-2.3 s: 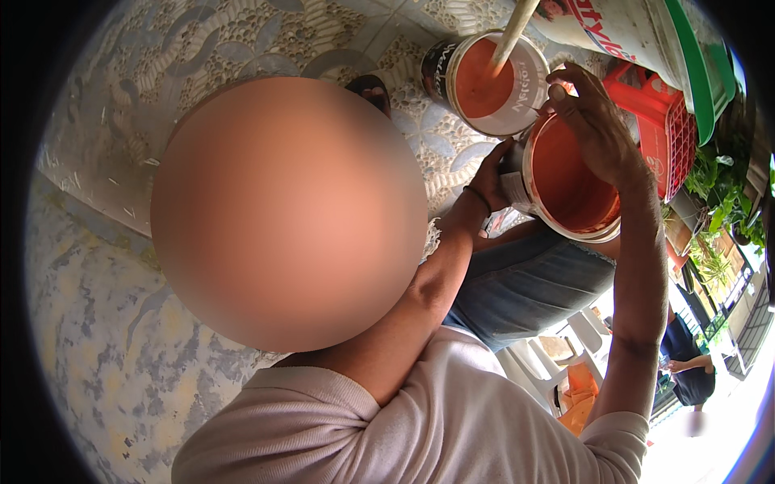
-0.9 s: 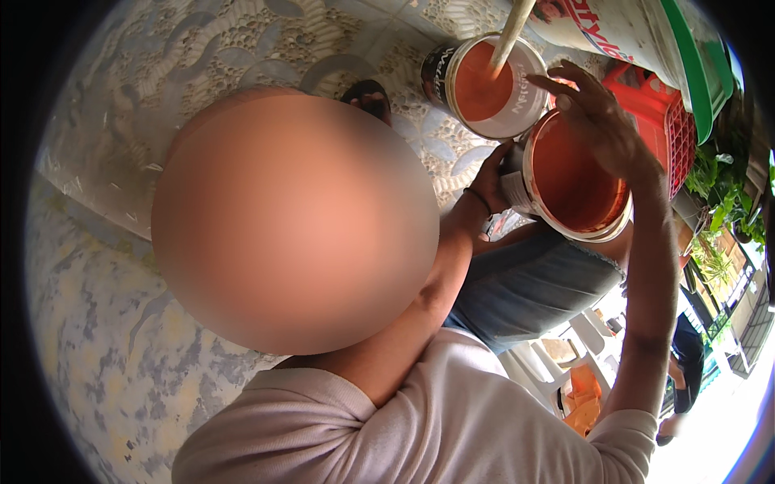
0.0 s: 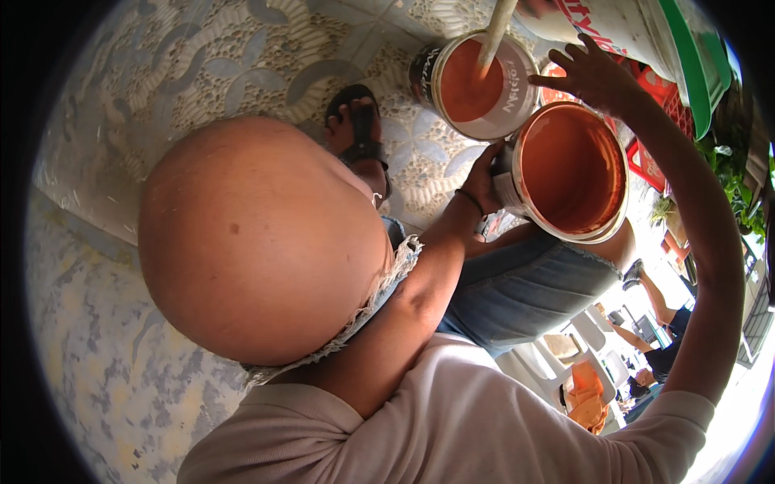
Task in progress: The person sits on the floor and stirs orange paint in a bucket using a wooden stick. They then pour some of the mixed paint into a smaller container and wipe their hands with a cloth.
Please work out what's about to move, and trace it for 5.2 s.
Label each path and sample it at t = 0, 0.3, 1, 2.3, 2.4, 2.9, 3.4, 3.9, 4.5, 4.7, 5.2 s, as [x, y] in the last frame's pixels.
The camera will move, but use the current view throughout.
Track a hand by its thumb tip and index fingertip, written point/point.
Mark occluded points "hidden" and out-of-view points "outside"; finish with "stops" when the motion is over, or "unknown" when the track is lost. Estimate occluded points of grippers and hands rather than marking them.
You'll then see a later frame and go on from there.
black paint bucket with white handle: [563, 172] [565, 173] [563, 171] [550, 176] [549, 175] [565, 169] [562, 168] [562, 167] [556, 170] [554, 174] [559, 199]
left hand: [499, 138]/[527, 148] [502, 138]/[530, 149] [501, 139]/[527, 146] [501, 136]/[528, 143] [500, 137]/[528, 144] [502, 138]/[530, 146] [500, 136]/[526, 146] [499, 135]/[527, 144] [494, 134]/[522, 139] [487, 134]/[514, 136] [491, 134]/[516, 136]
right hand: [573, 78]/[532, 73] [575, 80]/[543, 72] [592, 146]/[590, 111] [544, 154]/[525, 133] [542, 156]/[521, 133] [566, 72]/[524, 61] [571, 69]/[528, 59] [619, 106]/[621, 77] [629, 195]/[640, 174] [642, 207]/[634, 187] [648, 268]/[644, 234]

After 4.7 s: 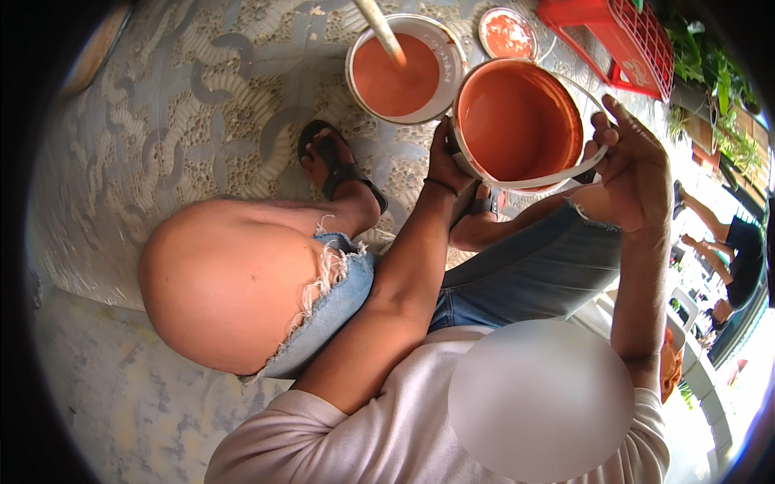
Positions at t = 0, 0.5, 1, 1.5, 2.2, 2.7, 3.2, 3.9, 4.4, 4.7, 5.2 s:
black paint bucket with white handle: [517, 125] [535, 148] [558, 157] [542, 151] [532, 136] [521, 122] [517, 116] [507, 107] [512, 104] [519, 112] [526, 120]
left hand: [444, 115]/[473, 105] [446, 113]/[476, 104] [480, 111]/[509, 114] [468, 107]/[508, 107] [456, 107]/[491, 102] [454, 115]/[491, 104] [474, 123]/[506, 110] [475, 121]/[511, 106] [456, 116]/[489, 102] [454, 113]/[489, 105] [451, 116]/[481, 106]
right hand: [618, 117]/[604, 100] [658, 186]/[641, 148] [704, 210]/[682, 171] [706, 180]/[680, 140] [688, 146]/[658, 114] [672, 88]/[638, 70] [654, 56]/[616, 42] [635, 32]/[596, 19] [642, 66]/[610, 52] [619, 88]/[612, 74] [577, 72]/[560, 35]

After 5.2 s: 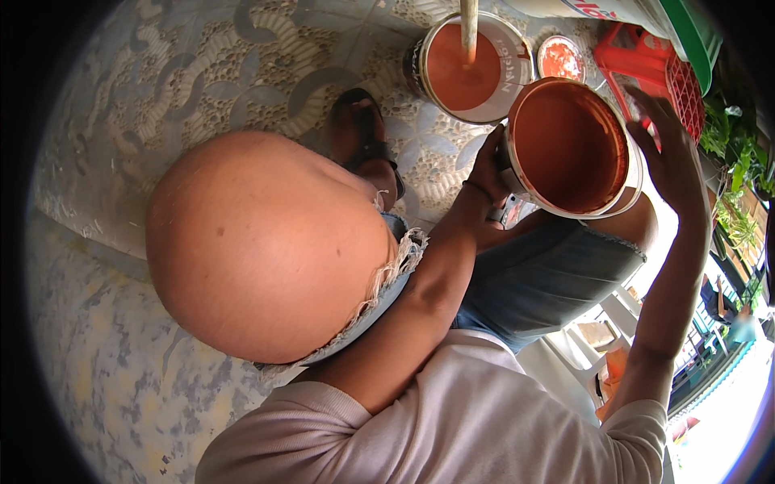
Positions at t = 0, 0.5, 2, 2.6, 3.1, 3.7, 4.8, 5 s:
right hand: [632, 126]/[629, 90] [585, 85]/[581, 79] [550, 75]/[541, 71] [539, 89]/[529, 90] [526, 91]/[527, 97] [568, 116]/[557, 94] [536, 179]/[543, 144] [579, 106]/[584, 81]

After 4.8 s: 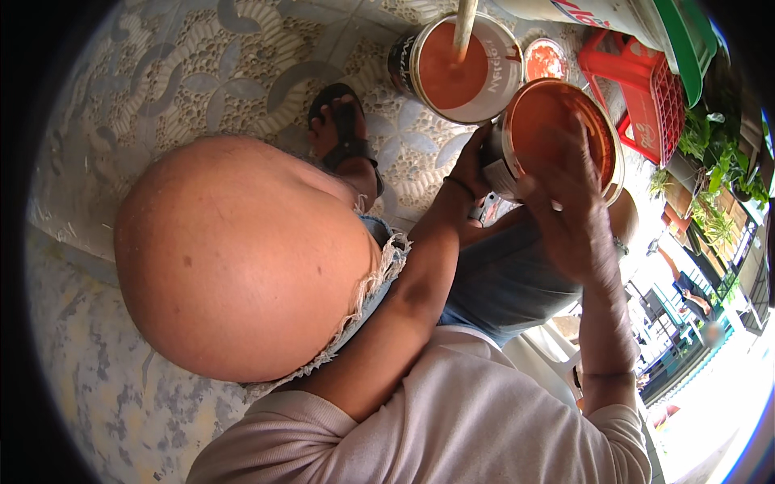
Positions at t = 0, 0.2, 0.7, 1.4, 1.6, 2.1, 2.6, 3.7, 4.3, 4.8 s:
black paint bucket with white handle: [549, 142] [551, 145] [550, 145] [542, 151] [542, 152] [552, 139] [548, 143] [542, 145] [538, 135] [502, 133]
left hand: [486, 121]/[512, 124] [489, 122]/[515, 126] [487, 119]/[514, 125] [488, 118]/[515, 121] [489, 119]/[515, 123] [488, 120]/[515, 123] [486, 119]/[512, 123] [486, 117]/[510, 121] [480, 113]/[511, 116] [460, 116]/[483, 113]
right hand: [530, 179]/[536, 145] [572, 110]/[578, 86] [564, 96]/[554, 76] [533, 123]/[517, 104] [532, 132]/[516, 107] [533, 178]/[531, 145] [566, 118]/[563, 83] [560, 95]/[522, 85] [523, 196]/[532, 158] [575, 187]/[620, 175]

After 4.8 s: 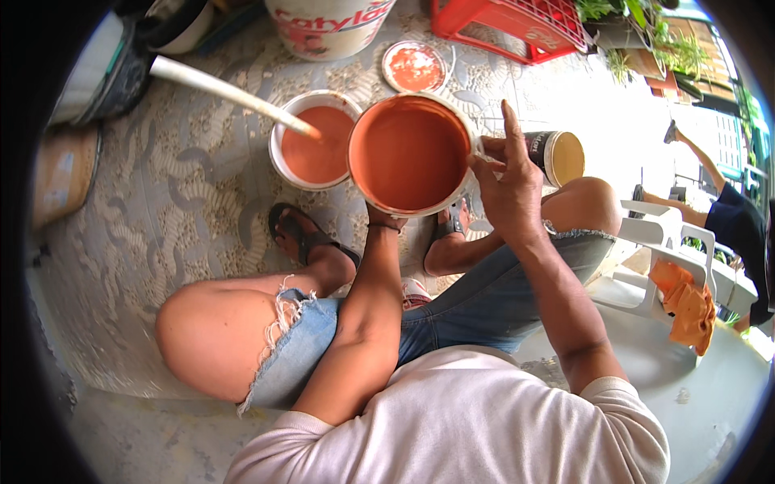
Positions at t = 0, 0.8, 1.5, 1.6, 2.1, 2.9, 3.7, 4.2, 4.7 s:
black paint bucket with white handle: [411, 155] [523, 134] [534, 84] [541, 91] stops
white paint-stained bucket lid: [414, 68] [414, 68] [409, 68] [409, 68] [420, 66] [462, 58] [483, 52] [498, 48] [493, 46]
white plastic seal strip: [453, 63] [453, 63] [453, 63] [453, 63] [464, 61] [524, 37] [586, 106] [585, 64] [552, 113]
left hand: [371, 168]/[390, 150] [401, 129]/[407, 135] [377, 48]/[363, 51] [375, 50]/[362, 54] [395, 51]/[393, 54] [413, 58]/[410, 56] [440, 59]/[437, 53] [455, 54]/[446, 47] [444, 55]/[435, 46]
right hand: [470, 161]/[507, 107] [574, 97]/[558, 93] [560, 68]/[573, 64] [566, 64]/[585, 57] [570, 55]/[580, 47] [527, 52]/[523, 48] [584, 103]/[590, 99] [543, 113]/[560, 99] [534, 114]/[539, 105]

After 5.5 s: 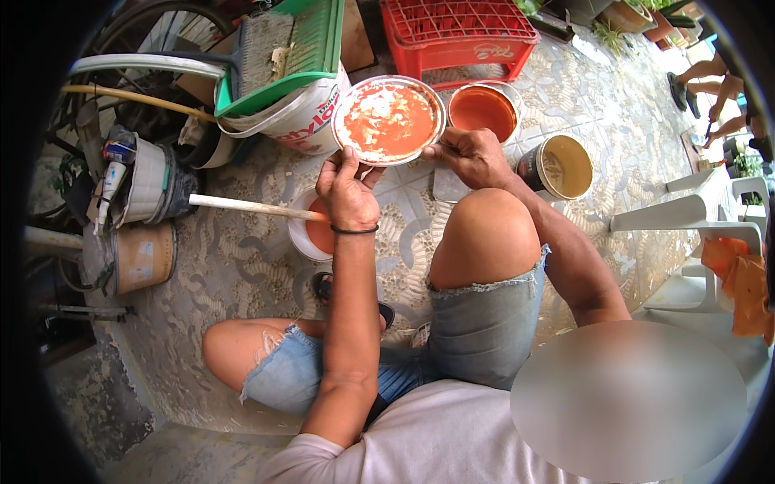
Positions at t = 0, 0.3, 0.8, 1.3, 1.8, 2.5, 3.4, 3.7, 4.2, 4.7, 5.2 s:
white paint-stained bucket lid: [389, 120] [378, 122] [360, 113] [428, 92] [489, 107] [491, 112] [493, 118] stops
orange cloth: [736, 281] [736, 281] [736, 281] [736, 281] [736, 281] [736, 281] [736, 281] [759, 289] [711, 365] [567, 303] [585, 299]
white plastic seal strip: [436, 150] [421, 160] [400, 175] stops
left hand: [346, 146]/[349, 144] [356, 145]/[353, 141] [355, 135]/[348, 136] [434, 122]/[422, 121] [471, 138]/[480, 136] [476, 145]/[477, 137] [405, 153]/[388, 127] [407, 133]/[389, 109] [647, 407]/[688, 291] [543, 289]/[551, 282] [583, 285]/[591, 267]
right hand: [426, 152]/[444, 152] [434, 138]/[451, 148] [457, 158]/[457, 139] [513, 131]/[525, 112] [533, 111]/[530, 112] [550, 186]/[546, 183] [740, 303]/[745, 338] unknown

